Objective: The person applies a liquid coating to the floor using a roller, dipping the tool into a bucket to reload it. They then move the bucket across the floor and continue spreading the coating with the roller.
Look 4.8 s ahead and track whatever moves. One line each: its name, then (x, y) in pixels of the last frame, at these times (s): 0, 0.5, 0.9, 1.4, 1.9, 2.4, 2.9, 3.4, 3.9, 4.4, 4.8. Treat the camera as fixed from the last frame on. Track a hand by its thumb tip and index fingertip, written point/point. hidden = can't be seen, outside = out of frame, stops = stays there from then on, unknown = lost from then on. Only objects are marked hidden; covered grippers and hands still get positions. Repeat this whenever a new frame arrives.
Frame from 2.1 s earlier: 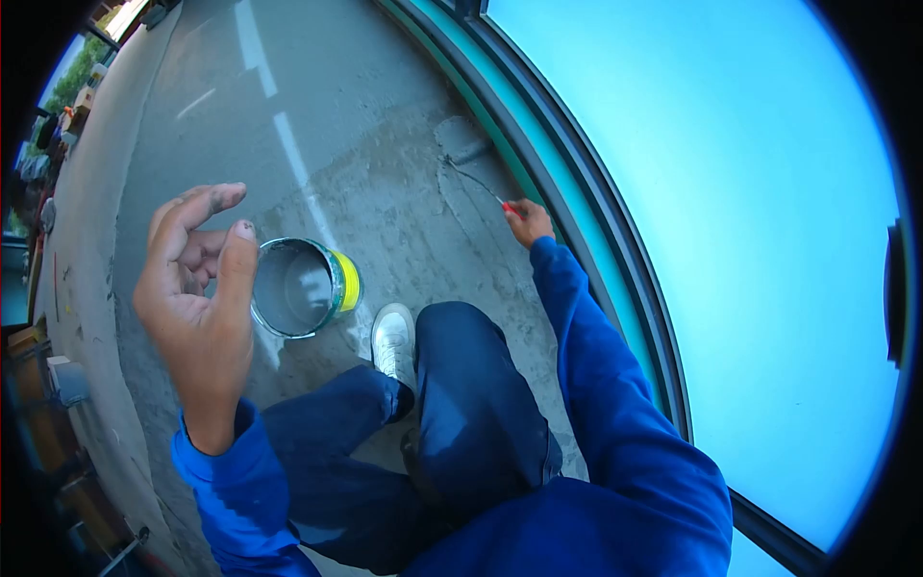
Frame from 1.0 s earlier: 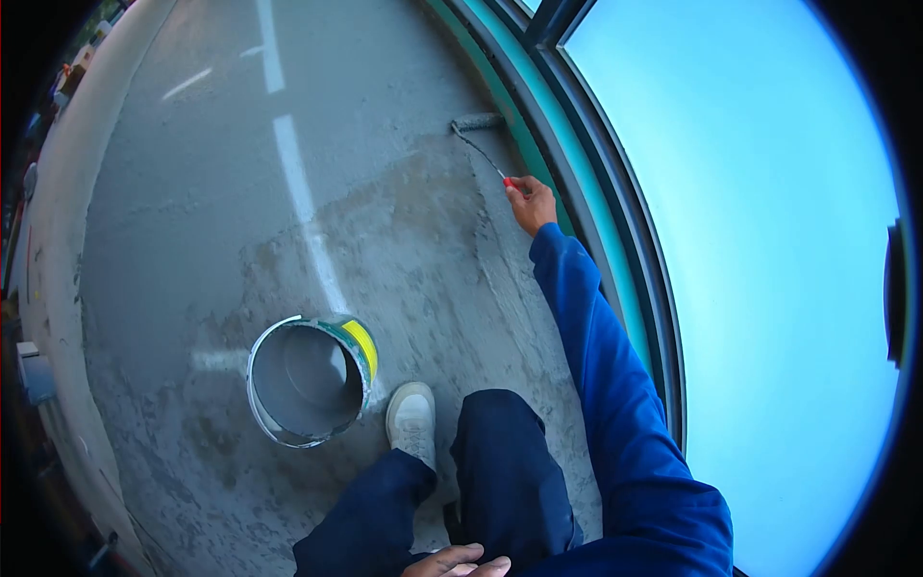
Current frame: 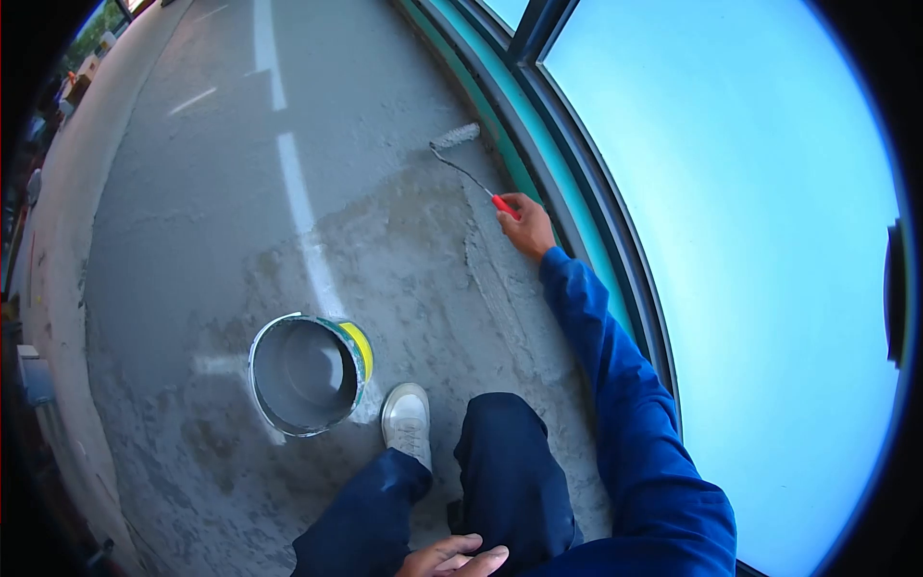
paint roller with red handle: (464, 172) (442, 115) (471, 166) (513, 251) (496, 228) (425, 110) (448, 130) (497, 226) (539, 325) (563, 395) (575, 441)
left hand: outside/(496, 553) (468, 575)/(459, 537) outside/(491, 557) outside outside/(495, 556) (447, 558)/(441, 520) (468, 567)/(456, 529) outside outside outside/(513, 548) (494, 569)/(508, 534)
right hand: (500, 211)/(503, 199) (467, 141)/(471, 139) (501, 200)/(501, 193) (547, 296)/(549, 280) (527, 275)/(531, 260) (452, 135)/(457, 132) (475, 164)/(476, 158) (527, 271)/(528, 258) (569, 374)/(569, 359) (588, 443)/(587, 429) (598, 481)/(597, 470)

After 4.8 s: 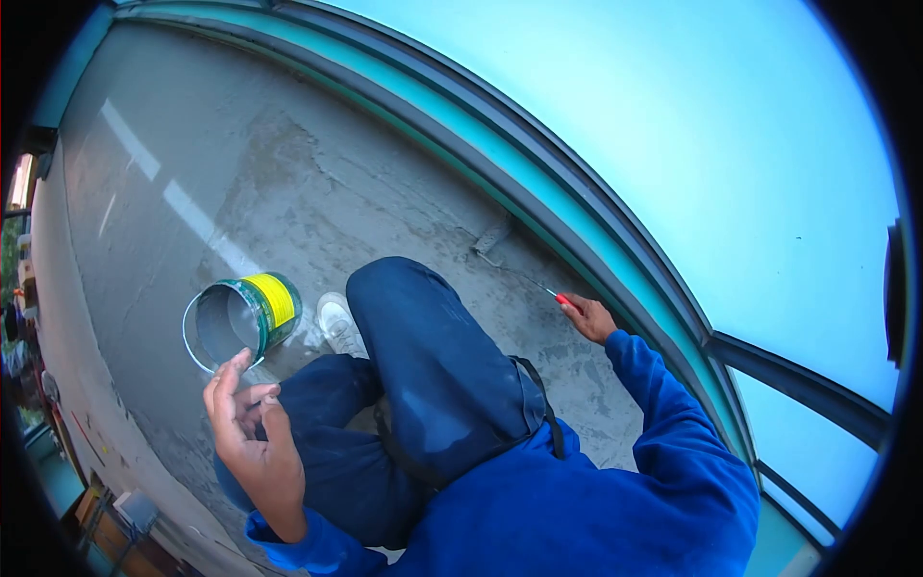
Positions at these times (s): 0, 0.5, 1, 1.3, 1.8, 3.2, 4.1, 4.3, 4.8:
paint roller with red handle: (515, 273) (552, 308) (520, 284) (432, 233) (404, 211) (368, 183) (328, 163) (292, 149) (233, 118)
left hand: (265, 405)/(235, 355) (252, 388)/(229, 341) (187, 387)/(161, 317) (206, 360)/(195, 301) (204, 356)/(196, 310) (199, 369)/(187, 325) (192, 405)/(178, 363) (186, 410)/(175, 370) (167, 402)/(159, 364)
right hand: (564, 307)/(564, 296) (598, 344)/(600, 336) (566, 322)/(569, 312) (484, 264)/(490, 256) (457, 239)/(464, 232) (412, 214)/(423, 211) (372, 181)/(385, 176) (330, 161)/(344, 157) (256, 119)/(271, 112)

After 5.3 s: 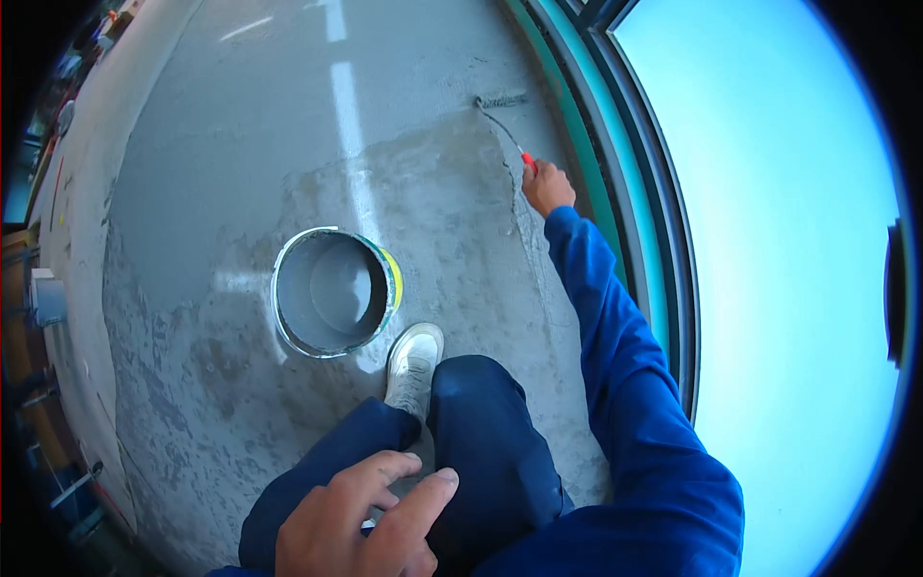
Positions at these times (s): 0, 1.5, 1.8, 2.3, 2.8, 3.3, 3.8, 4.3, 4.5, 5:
paint roller with red handle: (500, 125) (493, 101) (465, 56) (502, 150) (549, 333) (569, 454) (569, 456) (568, 389) (568, 450) (588, 464)
left hand: (402, 524)/(446, 484) (384, 495)/(426, 443) (348, 451)/(383, 396) (420, 495)/(465, 447) (504, 501)/(563, 457) (545, 470)/(596, 424) (546, 462)/(595, 416) (534, 459)/(586, 408) (536, 452)/(586, 404) (557, 446)/(600, 397)
right hand: (527, 167)/(535, 172) (518, 149)/(527, 153) (485, 81)/(495, 88) (526, 201)/(532, 203) (566, 393)/(572, 385) (580, 503)/(585, 497) (582, 504)/(587, 496) (582, 445)/(587, 437) (582, 499)/(587, 492) (600, 509)/(604, 504)

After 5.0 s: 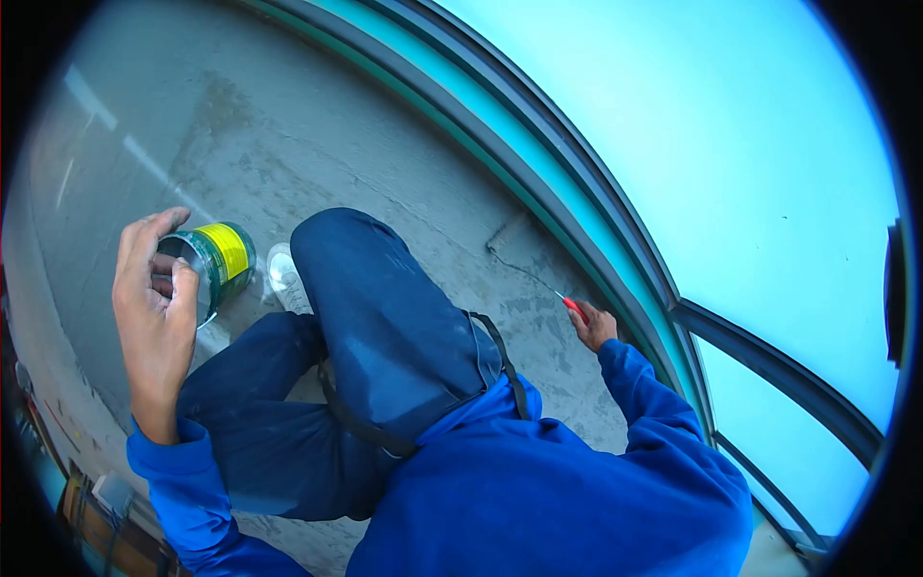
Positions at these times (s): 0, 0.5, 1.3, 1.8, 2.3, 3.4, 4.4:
paint roller with red handle: (525, 271) (497, 236) (421, 170) (330, 102) (507, 248) (245, 52) (240, 66)
left hand: (176, 271)/(178, 211) (172, 269)/(175, 207) (159, 300)/(151, 238) (151, 319)/(138, 264) (155, 307)/(148, 250) (133, 341)/(127, 294) (142, 349)/(135, 309)
right hand: (571, 312)/(576, 304) (548, 272)/(554, 269) (477, 207)/(486, 203) (377, 125)/(392, 125) (554, 290)/(563, 291) (276, 62)/(295, 58) (280, 72)/(279, 63)

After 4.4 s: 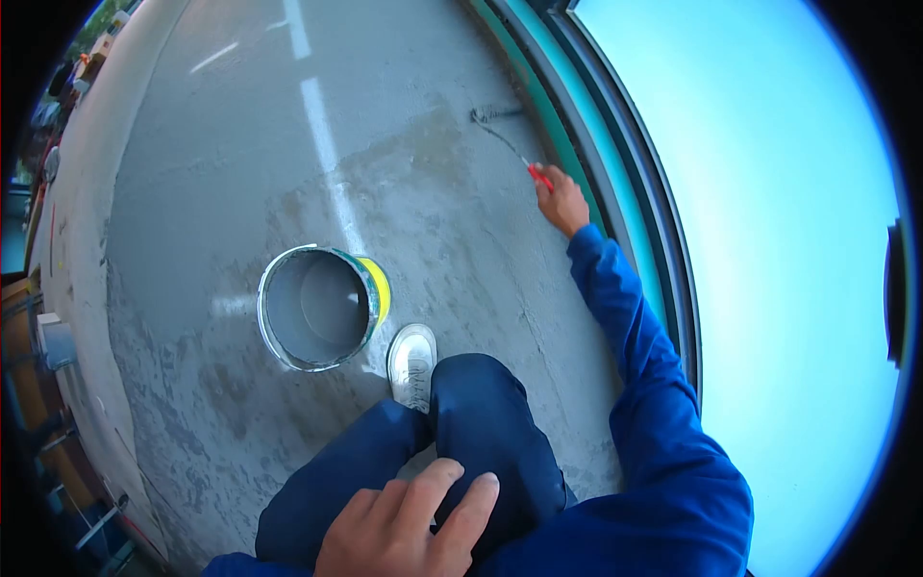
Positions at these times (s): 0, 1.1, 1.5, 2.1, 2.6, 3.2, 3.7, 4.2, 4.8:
paint roller with red handle: (503, 138) (560, 378) (496, 221) (422, 58) (452, 134) (450, 142) (408, 61) (481, 210) (491, 183)
left hand: (449, 513)/(487, 483) (514, 488)/(559, 454) (450, 496)/(487, 457) (382, 472)/(415, 425) (442, 507)/(475, 460) (431, 516)/(459, 470) (402, 489)/(428, 452) (461, 531)/(501, 496) (454, 529)/(492, 495)
right hand: (539, 181)/(539, 169) (586, 438)/(590, 421) (529, 280)/(529, 262) (448, 84)/(449, 79) (483, 177)/(483, 166) (482, 190)/(483, 175) (436, 83)/(436, 80) (517, 271)/(518, 255) (525, 236)/(527, 221)

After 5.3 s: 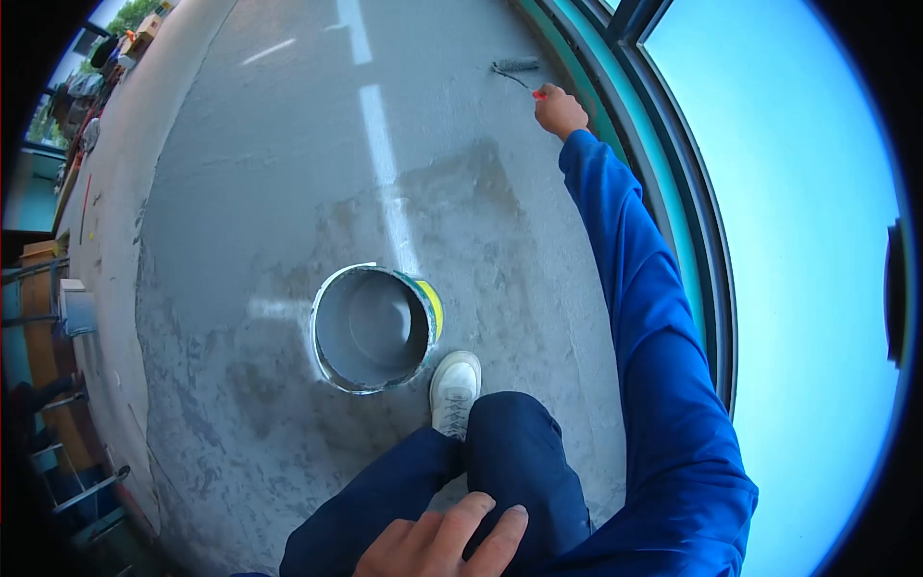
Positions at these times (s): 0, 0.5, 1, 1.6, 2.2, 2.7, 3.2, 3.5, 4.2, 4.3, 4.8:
paint roller with red handle: (516, 79) (576, 305) (610, 474) (362, 445) (321, 440) (286, 484) (347, 495) (504, 459) (555, 473) (556, 481) (464, 479)
green bucket with yellow label: (376, 327) (376, 327) (376, 327) (376, 343) (335, 387) (307, 377) stops
left hand: (478, 541)/(516, 513) (427, 549)/(451, 518) (315, 332)/(291, 303) (329, 327)/(328, 325) (278, 381)/(279, 378) (220, 361)/(214, 343) (233, 370)/(222, 352) (219, 338)/(208, 336) (192, 317)/(190, 322) (196, 308)/(195, 312) (203, 308)/(202, 301)
right hand: (543, 102)/(542, 94) (602, 366)/(605, 350) (632, 513)/(637, 498) (409, 475)/(427, 447) (331, 449)/(347, 440) (326, 517)/(316, 501) (427, 538)/(426, 522) (539, 511)/(549, 497) (567, 524)/(573, 512) (567, 531)/(573, 519) (528, 558)/(546, 536)

